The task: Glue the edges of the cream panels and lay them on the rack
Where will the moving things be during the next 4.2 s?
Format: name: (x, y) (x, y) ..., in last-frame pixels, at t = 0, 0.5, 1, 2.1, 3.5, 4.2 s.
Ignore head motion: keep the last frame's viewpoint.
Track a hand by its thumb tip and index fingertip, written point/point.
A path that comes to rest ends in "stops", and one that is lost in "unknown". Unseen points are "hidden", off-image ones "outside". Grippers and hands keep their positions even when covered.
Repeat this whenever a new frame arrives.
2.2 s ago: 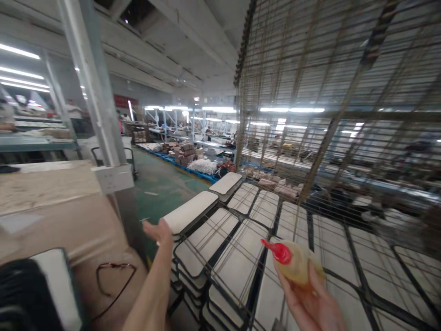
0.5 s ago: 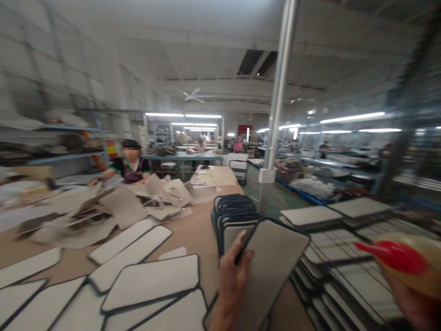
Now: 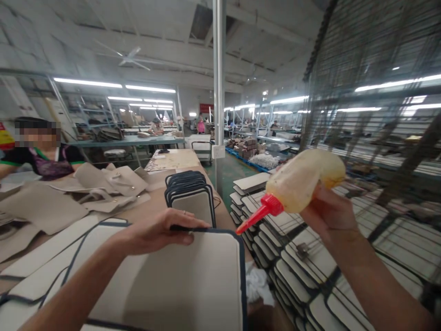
glue squeeze bottle with red nozzle: (300, 182) (292, 192) (289, 189) (288, 204) (283, 208) (294, 219)
cream panel with dark trim: (169, 280) (168, 288) (175, 272) (166, 258) (206, 240) (212, 245)
left hand: (196, 241)/(213, 231) (190, 242)/(209, 232) (189, 226)/(204, 218) (188, 212)/(201, 205) (205, 203)/(207, 195) (216, 197)/(217, 193)
right hand: (317, 184)/(306, 164) (303, 190)/(298, 165) (297, 191)/(296, 166) (294, 205)/(285, 185) (287, 209)/(295, 192) (301, 220)/(304, 202)

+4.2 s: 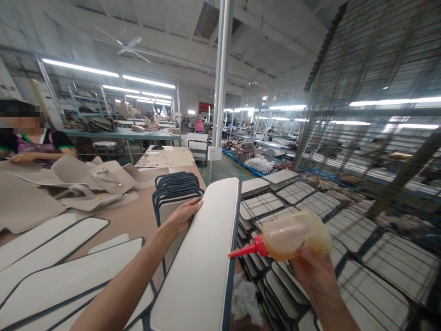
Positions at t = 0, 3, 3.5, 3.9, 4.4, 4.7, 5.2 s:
glue squeeze bottle with red nozzle: (291, 236) outside (335, 263) (309, 247) (287, 252) (301, 234) (282, 209)
cream panel with dark trim: (200, 257) (266, 207) (278, 225) (259, 231) (221, 243) (185, 252) (150, 279)
left hand: (208, 203)/(209, 199) (240, 186)/(239, 187) (251, 222)/(250, 214) unknown
right hand: (299, 239)/(302, 218) outside (359, 272)/(339, 257) (329, 246)/(314, 236) (304, 248)/(282, 236) (322, 233)/(304, 220) (288, 210)/(286, 193)

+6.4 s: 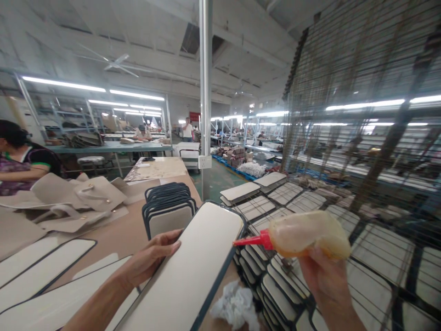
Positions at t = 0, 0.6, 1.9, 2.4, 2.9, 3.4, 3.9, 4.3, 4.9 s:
glue squeeze bottle with red nozzle: (305, 235) (335, 259) (345, 274) (358, 292) (352, 254) (346, 221) (282, 288) (316, 241) outside
cream panel with dark trim: (186, 274) (215, 268) (234, 246) (235, 232) (249, 221) (257, 249) (240, 242) (244, 248) (258, 268)
left hand: (184, 246)/(196, 232) (220, 227)/(226, 219) (234, 206)/(238, 204) (231, 202)/(231, 200) (234, 199)/(232, 198) (254, 215)/(255, 205) (237, 215)/(241, 202) (237, 227)/(244, 211) (248, 243)/(253, 217)
right hand: (307, 240)/(317, 217) (340, 264)/(340, 232) (352, 279)/(342, 243) (360, 300)/(352, 262) unknown

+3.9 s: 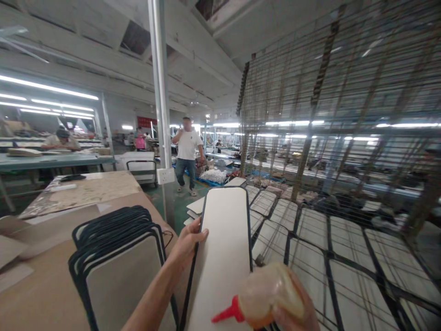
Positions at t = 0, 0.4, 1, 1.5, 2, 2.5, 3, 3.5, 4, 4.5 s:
glue squeeze bottle with red nozzle: (267, 296) (285, 239) (336, 317) (388, 237) (322, 222) (356, 245) (366, 252) (352, 253) (329, 241) (303, 280)
cream panel with dark trim: (220, 262) (227, 269) (244, 286) (252, 330) outside outside outside (233, 305) (250, 292) (241, 295)
left hand: (214, 233)/(215, 217) (216, 247)/(220, 226) (231, 263)/(231, 232) (232, 307)/(243, 268) outside/(237, 290) (212, 318)/(229, 274) (217, 305)/(230, 269) (220, 289)/(231, 254) (239, 254)/(233, 228) (230, 253)/(228, 227)
right hand: (282, 293)/(283, 258) (287, 243)/(295, 231) (367, 311)/(334, 262) (409, 245)/(386, 224) (337, 229)/(318, 203) (380, 255)/(344, 214) (390, 261)/(356, 220) (369, 259)/(352, 228) (338, 246)/(340, 231) (313, 275)/(311, 246)

